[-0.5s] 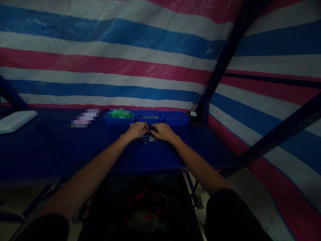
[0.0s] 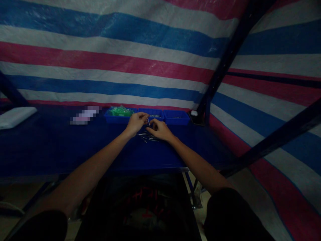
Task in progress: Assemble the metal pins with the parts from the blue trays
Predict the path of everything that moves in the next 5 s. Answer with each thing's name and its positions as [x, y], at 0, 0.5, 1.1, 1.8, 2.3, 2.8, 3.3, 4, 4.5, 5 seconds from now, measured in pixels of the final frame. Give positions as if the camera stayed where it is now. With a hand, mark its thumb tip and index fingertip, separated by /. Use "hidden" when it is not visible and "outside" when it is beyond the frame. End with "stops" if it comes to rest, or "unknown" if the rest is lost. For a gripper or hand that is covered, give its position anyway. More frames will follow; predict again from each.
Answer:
thin metal pin: [149, 123] [151, 117] [174, 114] hidden hidden hidden hidden hidden hidden hidden
thin metal pin: hidden hidden hidden [152, 122] [151, 121] [174, 112] [176, 114] hidden hidden hidden
thin metal pin: hidden hidden hidden hidden hidden hidden [151, 128] [151, 120] stops
left hand: [149, 115]/[150, 117] [146, 115]/[147, 114] [144, 127]/[146, 127] [150, 121]/[150, 120] [150, 119]/[149, 122] [150, 132]/[150, 130] [149, 129]/[151, 129] [150, 121]/[151, 118] [152, 122]/[153, 121] [151, 119]/[150, 123]
right hand: [147, 129]/[149, 126] [156, 119]/[155, 121] [172, 114]/[173, 114] [154, 122]/[154, 123] [153, 123]/[153, 122] [175, 113]/[175, 115] [175, 114]/[176, 115] [152, 124]/[152, 123] [156, 121]/[156, 124] [153, 123]/[152, 120]

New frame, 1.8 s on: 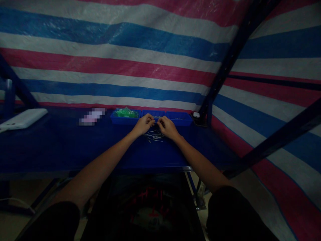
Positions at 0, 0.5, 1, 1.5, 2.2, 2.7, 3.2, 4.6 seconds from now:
thin metal pin: [155, 123] [155, 121] [176, 113] [179, 115] hidden hidden hidden hidden
thin metal pin: hidden hidden hidden [155, 128] [155, 121] [158, 122] [156, 121] [179, 118]
left hand: [154, 121]/[153, 121] [154, 120]/[152, 123] [153, 132]/[153, 130] [153, 129]/[154, 129] [153, 121]/[154, 118] [156, 123]/[156, 121] [154, 119]/[154, 123] [148, 134]/[148, 134]
right hand: [158, 123]/[157, 124] [156, 124]/[157, 123] [178, 114]/[178, 116] [178, 115]/[178, 116] [156, 124]/[155, 124] [159, 122]/[159, 125] [157, 123]/[156, 121] [178, 117]/[179, 119]

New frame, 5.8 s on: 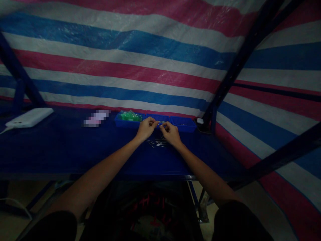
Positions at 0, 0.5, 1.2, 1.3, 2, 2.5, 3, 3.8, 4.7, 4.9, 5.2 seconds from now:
thin metal pin: [160, 124] [161, 121] [181, 122] [181, 123] hidden hidden hidden hidden hidden hidden hidden
thin metal pin: hidden hidden [149, 140] [151, 138] [158, 128] [159, 127] [160, 124] [162, 123] [161, 123] [161, 123] [176, 116]
left hand: [159, 122]/[157, 124] [156, 123]/[156, 126] [144, 138]/[145, 138] [144, 137]/[146, 138] [156, 128]/[156, 129] [157, 128]/[157, 128] [157, 123]/[155, 128] [160, 125]/[159, 127] [159, 124]/[158, 125] [160, 124]/[159, 127] [159, 133]/[162, 132]
right hand: [160, 126]/[160, 128] [166, 122]/[165, 125] [181, 122]/[180, 122] [181, 123]/[181, 122] [159, 130]/[159, 129] [161, 127]/[161, 127] [163, 126]/[163, 126] [166, 122]/[166, 125] [162, 125]/[163, 122] [163, 125]/[162, 125] [176, 118]/[176, 117]

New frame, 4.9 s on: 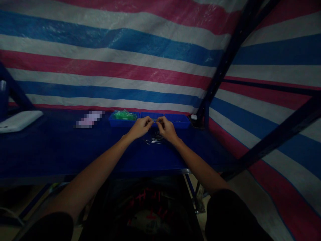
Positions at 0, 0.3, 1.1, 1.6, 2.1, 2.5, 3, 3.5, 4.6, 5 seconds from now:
thin metal pin: [155, 121] [169, 114] hidden hidden hidden hidden hidden hidden hidden hidden
thin metal pin: hidden hidden hidden [151, 126] [153, 125] [154, 124] [154, 120] [154, 121] [177, 118] hidden
left hand: [153, 121]/[153, 125] [153, 131]/[157, 130] [152, 134]/[151, 135] [150, 123]/[147, 129] [152, 126]/[151, 128] [152, 125]/[152, 124] [151, 122]/[152, 123] [151, 121]/[151, 122] [152, 133]/[153, 134] [154, 125]/[154, 121]
right hand: [156, 123]/[156, 122] [169, 115]/[170, 114] [156, 126]/[156, 127] [153, 128]/[152, 127] [155, 125]/[155, 125] [155, 124]/[155, 127] [156, 123]/[156, 125] [156, 123]/[155, 123] [175, 119]/[177, 118] [156, 128]/[152, 125]

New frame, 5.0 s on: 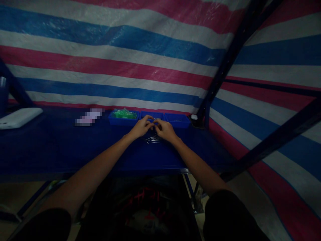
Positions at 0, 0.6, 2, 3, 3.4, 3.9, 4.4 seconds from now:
thin metal pin: [154, 123] [154, 121] [182, 116] hidden hidden hidden hidden
left hand: [153, 124]/[154, 120] [153, 123]/[153, 124] [154, 132]/[156, 132] [152, 125]/[154, 126] [151, 122]/[151, 124] stops
right hand: [156, 127]/[152, 124] [155, 124]/[155, 122] [181, 115]/[182, 116] [156, 128]/[155, 127] [155, 126]/[154, 125] [158, 122]/[158, 123] [157, 123]/[157, 123]

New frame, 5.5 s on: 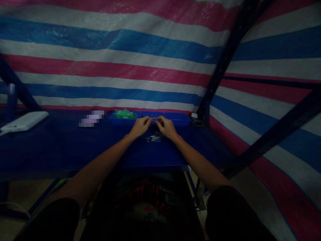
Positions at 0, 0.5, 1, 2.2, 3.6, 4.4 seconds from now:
thin metal pin: [154, 120] [183, 113] hidden hidden hidden hidden
thin metal pin: hidden hidden hidden [156, 121] [154, 118] [152, 111]
left hand: [152, 119]/[152, 124] [155, 132]/[156, 133] [153, 133]/[152, 133] [154, 123]/[154, 122] [152, 119]/[152, 120] [147, 115]/[147, 108]
right hand: [155, 122]/[155, 121] [181, 113]/[181, 114] [161, 121]/[161, 119] [156, 122]/[158, 126] [157, 121]/[157, 120] [156, 113]/[157, 116]

